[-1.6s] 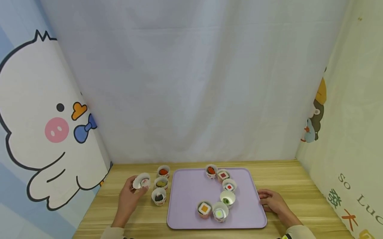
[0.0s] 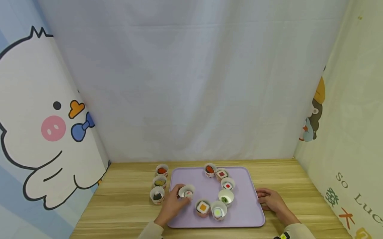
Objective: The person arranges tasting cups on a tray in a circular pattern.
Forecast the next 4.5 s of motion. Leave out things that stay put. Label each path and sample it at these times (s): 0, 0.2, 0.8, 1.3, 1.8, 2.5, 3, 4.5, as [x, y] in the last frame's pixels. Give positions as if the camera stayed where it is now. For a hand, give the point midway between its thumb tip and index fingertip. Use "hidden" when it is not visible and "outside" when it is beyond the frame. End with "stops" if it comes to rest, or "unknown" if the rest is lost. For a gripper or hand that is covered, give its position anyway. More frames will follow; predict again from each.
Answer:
paper cup with pink and white sushi: [187, 193] [189, 194] [192, 199] [191, 203] stops
left hand: [187, 188] [189, 190] [192, 195] [190, 198] [185, 194] [174, 186] [160, 184] [158, 188]

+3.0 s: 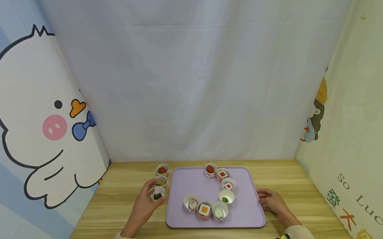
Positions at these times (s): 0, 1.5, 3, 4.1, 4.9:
paper cup with dark seaweed sushi: [158, 194] [158, 194] [155, 196] [167, 187] [180, 188]
left hand: [161, 184] [158, 188] [157, 191] [168, 182] [180, 185]

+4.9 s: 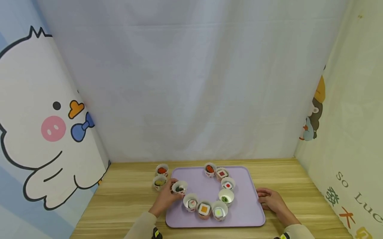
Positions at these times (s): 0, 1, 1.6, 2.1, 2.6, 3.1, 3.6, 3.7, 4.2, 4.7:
left hand: [179, 185] [183, 186] [182, 186] [177, 182] [168, 173] [157, 170] [152, 171] [152, 172] [157, 174] [160, 176]

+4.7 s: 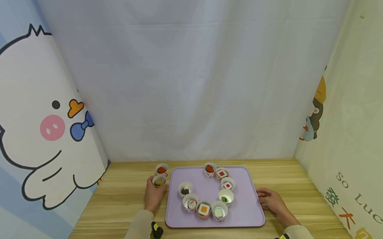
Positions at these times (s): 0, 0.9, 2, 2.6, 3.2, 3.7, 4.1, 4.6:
paper cup with yellow-green sushi: [159, 182] [157, 182] [154, 174] [164, 172] [178, 169] [184, 167] [189, 171] [190, 175]
left hand: [160, 176] [158, 177] [156, 169] [166, 167] [179, 165] [185, 163] [189, 167] [190, 170]

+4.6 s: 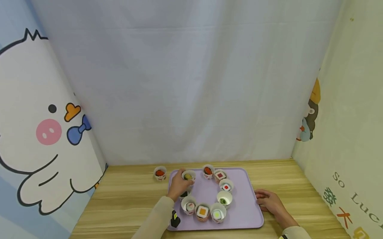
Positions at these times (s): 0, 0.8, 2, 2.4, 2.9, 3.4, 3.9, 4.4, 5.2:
left hand: [189, 172] [186, 175] [181, 171] [175, 168] [164, 165] [157, 164] [158, 165] [160, 168] [160, 169]

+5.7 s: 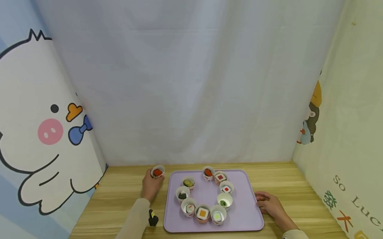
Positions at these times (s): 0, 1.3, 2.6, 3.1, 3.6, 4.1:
paper cup with red roe sushi: [157, 172] [170, 167] [192, 166] [196, 169] [196, 171] [196, 173]
left hand: [159, 169] [172, 163] [192, 164] [195, 166] [196, 168] [195, 170]

